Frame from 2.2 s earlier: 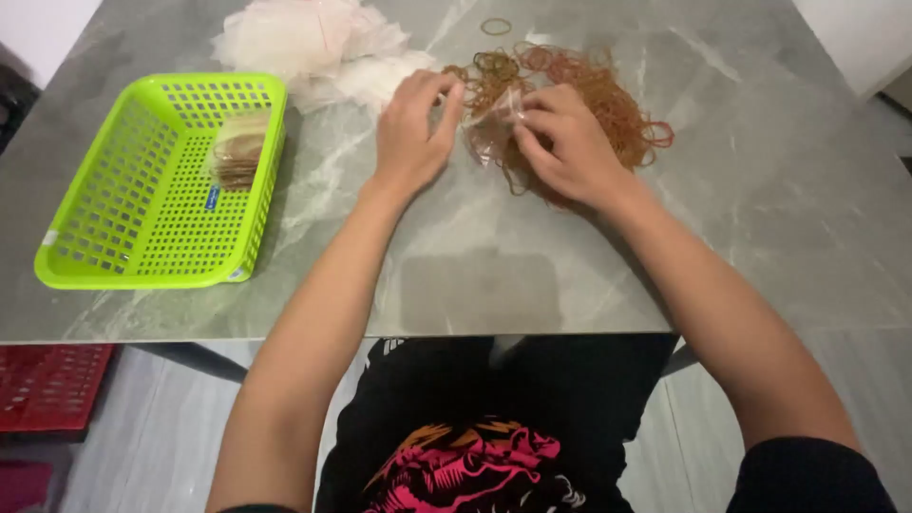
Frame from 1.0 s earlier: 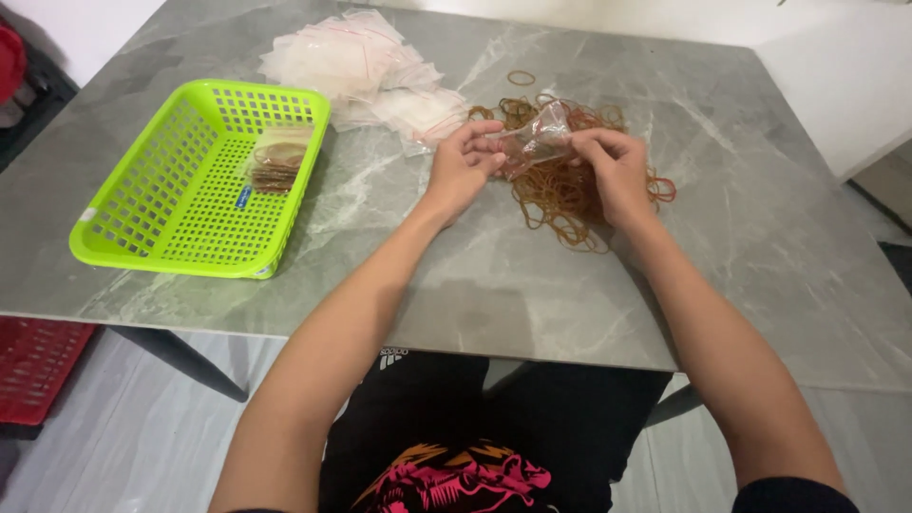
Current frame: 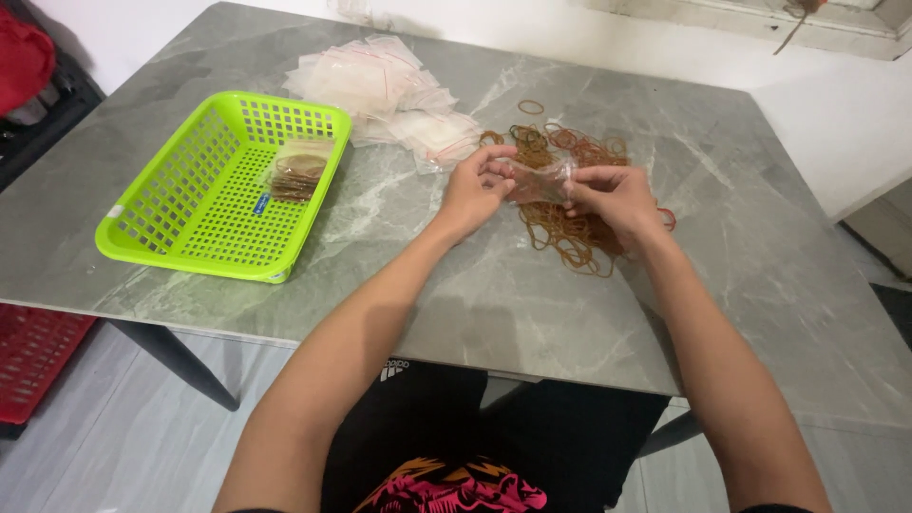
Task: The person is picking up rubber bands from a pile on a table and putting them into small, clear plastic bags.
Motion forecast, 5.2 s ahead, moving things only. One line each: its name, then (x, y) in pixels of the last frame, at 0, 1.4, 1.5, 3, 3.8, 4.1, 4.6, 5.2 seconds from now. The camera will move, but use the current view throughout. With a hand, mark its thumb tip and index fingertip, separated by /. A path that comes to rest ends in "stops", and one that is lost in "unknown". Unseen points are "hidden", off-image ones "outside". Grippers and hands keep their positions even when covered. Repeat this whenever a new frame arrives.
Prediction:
small clear zip bag: (539, 181) (552, 202) (553, 203) (551, 186) (543, 178) (544, 181) (545, 201) (531, 178)
left hand: (511, 184)/(514, 151) (531, 195)/(529, 182) (529, 195)/(532, 180) (525, 177)/(526, 171) (511, 169)/(510, 160) (534, 170)/(513, 131) (556, 231)/(559, 165) (563, 202)/(541, 147)
right hand: (565, 189)/(567, 178) (555, 205)/(559, 195) (553, 205)/(555, 186) (561, 183)/(562, 176) (569, 181)/(566, 176) (565, 183)/(565, 177) (556, 201)/(558, 190) (589, 151)/(577, 159)

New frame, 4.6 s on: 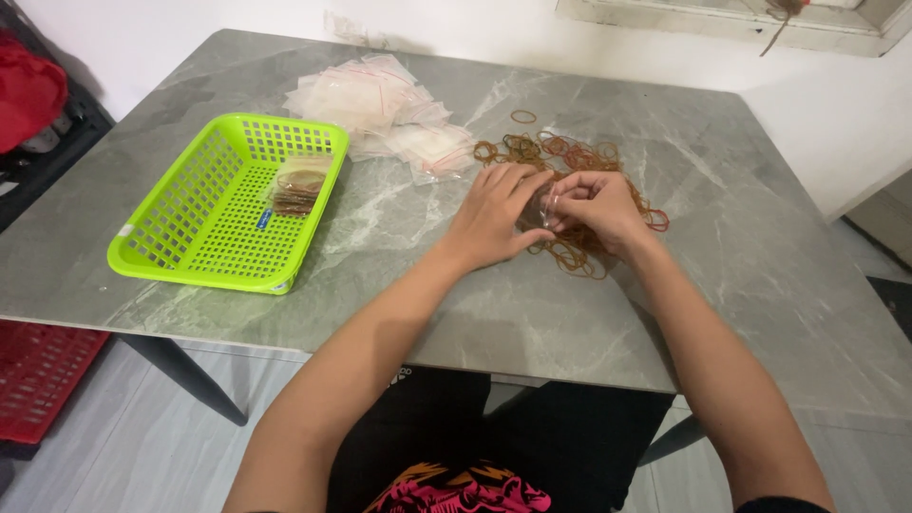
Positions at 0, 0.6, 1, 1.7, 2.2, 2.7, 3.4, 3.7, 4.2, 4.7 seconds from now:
small clear zip bag: (539, 208) (524, 186) (500, 179) (487, 181) (486, 204) (489, 207) (490, 206) (491, 182) (517, 205) (525, 212)
brown rubber band: hidden hidden hidden hidden hidden hidden hidden (617, 154) (577, 179) (528, 222)
left hand: (551, 236)/(551, 172) (555, 208)/(532, 156) (521, 158)/(511, 157) (511, 159)/(498, 155) (502, 174)/(496, 158) (507, 177)/(496, 153) (504, 178)/(497, 154) (517, 178)/(511, 161) (564, 236)/(537, 165) (561, 261)/(545, 171)
right hand: (550, 207)/(552, 197) (579, 157)/(569, 166) (583, 168)/(589, 171) (563, 191)/(564, 184) (625, 148)/(616, 147) (629, 173)/(621, 173) (615, 171)/(617, 169) (631, 137)/(638, 151) (592, 155)/(586, 183) (523, 218)/(526, 218)

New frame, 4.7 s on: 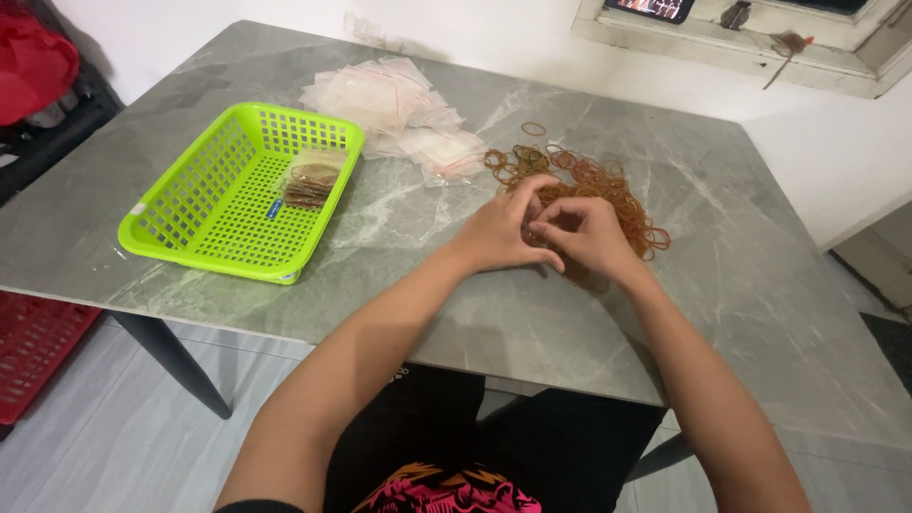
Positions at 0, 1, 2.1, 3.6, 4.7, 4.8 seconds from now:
small clear zip bag: (534, 222) (554, 205) (556, 215) (560, 232) hidden hidden
left hand: (567, 273)/(557, 183) (537, 230)/(541, 184) (559, 254)/(563, 190) (551, 238)/(551, 217) (567, 253)/(551, 242) (565, 255)/(551, 241)
right hand: (532, 228)/(535, 228) (579, 197)/(586, 196) (559, 214)/(566, 188) (545, 230)/(562, 182) (561, 231)/(570, 242) (561, 231)/(571, 244)

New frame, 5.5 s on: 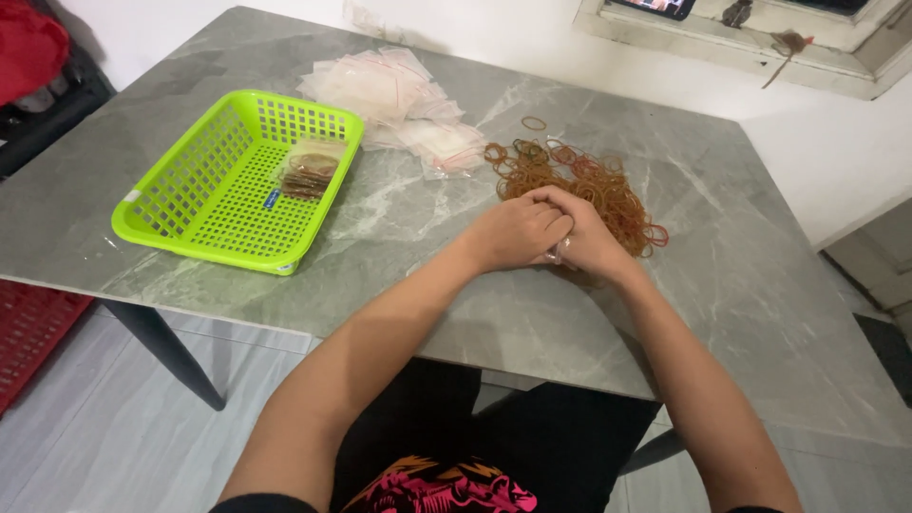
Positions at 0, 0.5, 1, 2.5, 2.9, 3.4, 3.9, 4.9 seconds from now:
small clear zip bag: (557, 251) (547, 243) (543, 233) (550, 241) (547, 242) (539, 235) (550, 239) (552, 215)
left hand: (568, 253)/(563, 225) (561, 234)/(559, 217) (548, 225)/(545, 212) (564, 241)/(554, 217) (559, 233)/(553, 212) (552, 229)/(548, 199) (563, 237)/(552, 203) (550, 197)/(555, 197)
right hand: (543, 238)/(517, 194) (543, 235)/(515, 187) (538, 235)/(516, 192) (549, 235)/(532, 196) (540, 237)/(525, 196) (537, 220)/(529, 201) (538, 218)/(536, 196) (562, 213)/(565, 211)

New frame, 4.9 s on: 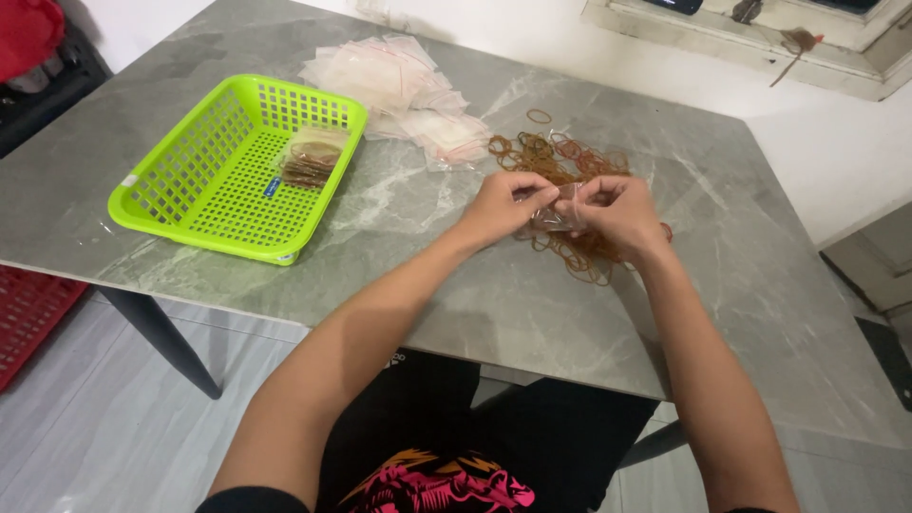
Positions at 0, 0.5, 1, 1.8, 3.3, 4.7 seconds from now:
small clear zip bag: (557, 211) (558, 186) (550, 184) (566, 177) (564, 211) (555, 224)
left hand: (556, 192)/(561, 193) (545, 172)/(543, 184) (549, 178)/(544, 182) (570, 219)/(559, 217) (570, 182)/(563, 174) (559, 186)/(560, 183)
right hand: (567, 209)/(571, 208) (598, 155)/(580, 187) (558, 201)/(560, 195) (591, 161)/(592, 165) (566, 174)/(569, 170) (564, 195)/(562, 186)

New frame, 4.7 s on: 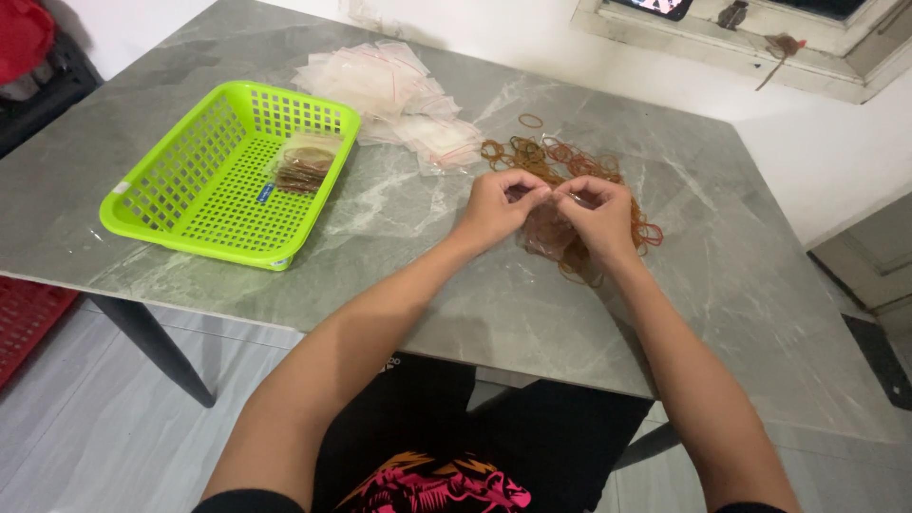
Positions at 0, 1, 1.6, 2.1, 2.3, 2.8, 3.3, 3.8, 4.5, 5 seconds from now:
small clear zip bag: (547, 227) (548, 198) (578, 204) (551, 182) (554, 188) hidden hidden hidden hidden hidden
left hand: (551, 189)/(551, 186) (534, 168)/(532, 165) (581, 164)/(576, 168) (594, 167)/(574, 170) (586, 170)/(571, 166) (583, 168)/(581, 151) (575, 168)/(576, 154) (571, 170)/(576, 155) (567, 173)/(577, 142) (565, 173)/(577, 140)
right hand: (555, 198)/(554, 189) (563, 170)/(556, 178) (600, 139)/(582, 177) (554, 146)/(545, 172) (555, 153)/(546, 176) (567, 154)/(554, 177) (568, 165)/(551, 181) (560, 171)/(550, 172) (562, 168)/(547, 180) (567, 163)/(547, 186)

